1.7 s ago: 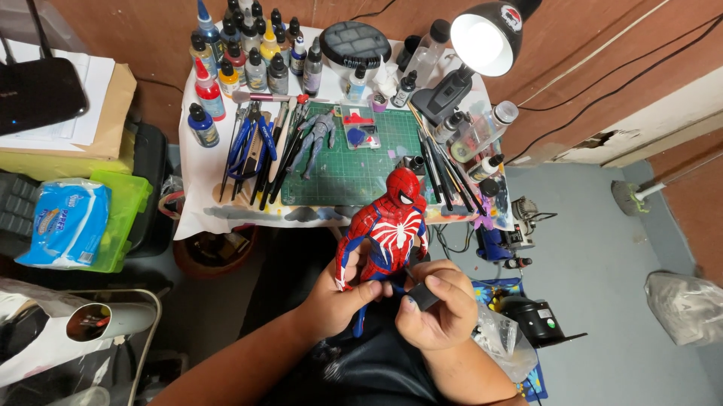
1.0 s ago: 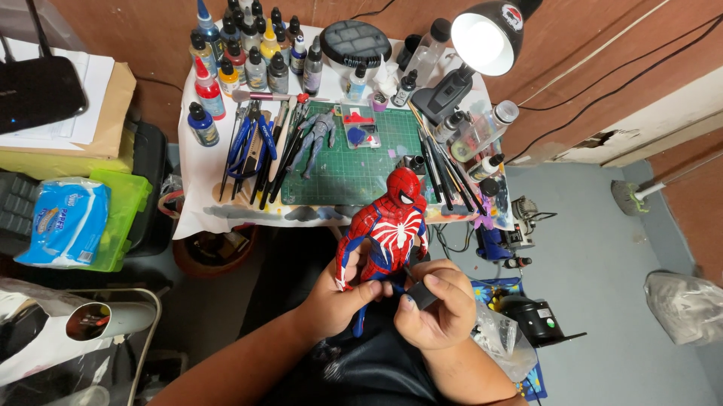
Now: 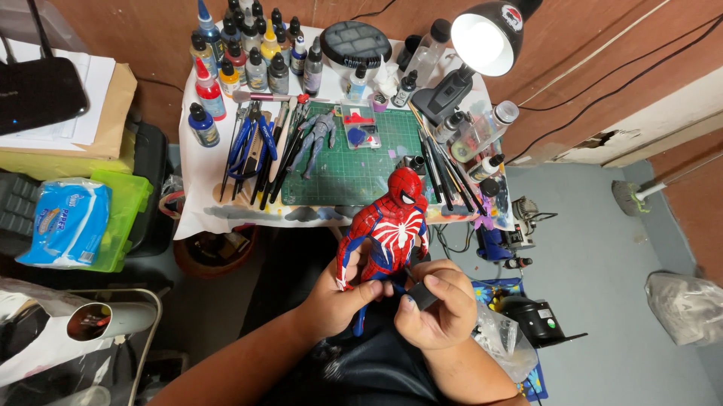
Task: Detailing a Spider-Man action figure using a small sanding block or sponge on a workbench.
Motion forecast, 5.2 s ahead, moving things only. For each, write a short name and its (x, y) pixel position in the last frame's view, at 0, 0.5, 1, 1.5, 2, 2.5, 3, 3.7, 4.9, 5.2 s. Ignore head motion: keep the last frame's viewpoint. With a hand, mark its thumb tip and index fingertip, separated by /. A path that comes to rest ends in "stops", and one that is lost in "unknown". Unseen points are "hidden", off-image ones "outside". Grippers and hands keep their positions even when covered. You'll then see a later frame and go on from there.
red and blue Spider-Man action figure: (386, 242) (386, 242) (385, 244) (385, 244) (385, 244) (386, 244) (386, 243) (386, 242) (355, 227) (356, 227)
small black block-shaped applicator cap: (421, 295) (421, 296) (428, 296) (425, 294) (425, 294) (426, 294) (426, 294) (429, 297) (428, 157) (435, 156)
left hand: (383, 283)/(386, 252) (383, 283)/(386, 252) (383, 286)/(385, 250) (382, 286)/(383, 248) (382, 286)/(381, 246) (383, 286)/(385, 250) (382, 285)/(383, 247) (383, 286)/(383, 248) (346, 259)/(363, 228) (349, 257)/(363, 229)
right hand: (406, 297)/(431, 281) (406, 297)/(433, 282) (412, 296)/(439, 282) (410, 293)/(438, 281) (409, 294)/(437, 279) (409, 294)/(437, 281) (411, 294)/(437, 279) (415, 297)/(441, 283) (424, 164)/(424, 150) (429, 162)/(428, 148)

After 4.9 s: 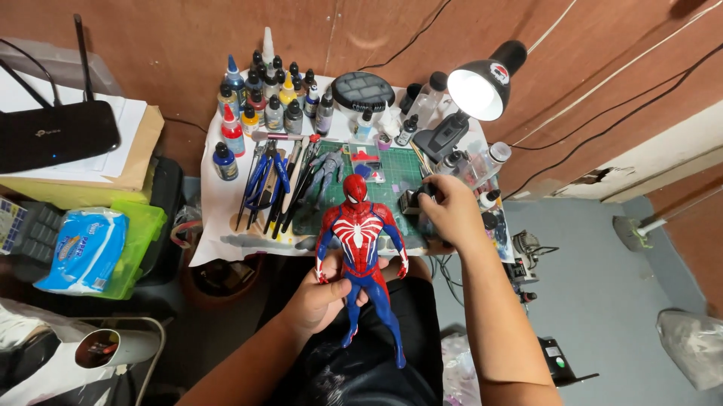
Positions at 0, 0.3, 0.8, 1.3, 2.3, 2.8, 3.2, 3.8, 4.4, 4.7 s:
red and blue Spider-Man action figure: (360, 254) (361, 253) (366, 256) (380, 272) stops
small black block-shaped applicator cap: (428, 191) (435, 190) (482, 220) (438, 323) (413, 323) (411, 321) (410, 321) (410, 321) (417, 327) (418, 327)
left hand: (352, 284)/(368, 255) (354, 282)/(368, 255) (362, 285)/(371, 247) (382, 307)/(391, 286) (383, 304)/(393, 279) (385, 305)/(393, 277) (384, 305)/(392, 277) (383, 306)/(387, 285) stops
right hand: (424, 197)/(424, 184) (429, 195)/(428, 182) (474, 226)/(486, 209) (423, 329)/(446, 307) (397, 324)/(422, 309) (395, 323)/(422, 308) (393, 323)/(421, 307) (394, 322)/(421, 307) (403, 329)/(425, 312) (401, 328)/(426, 312)

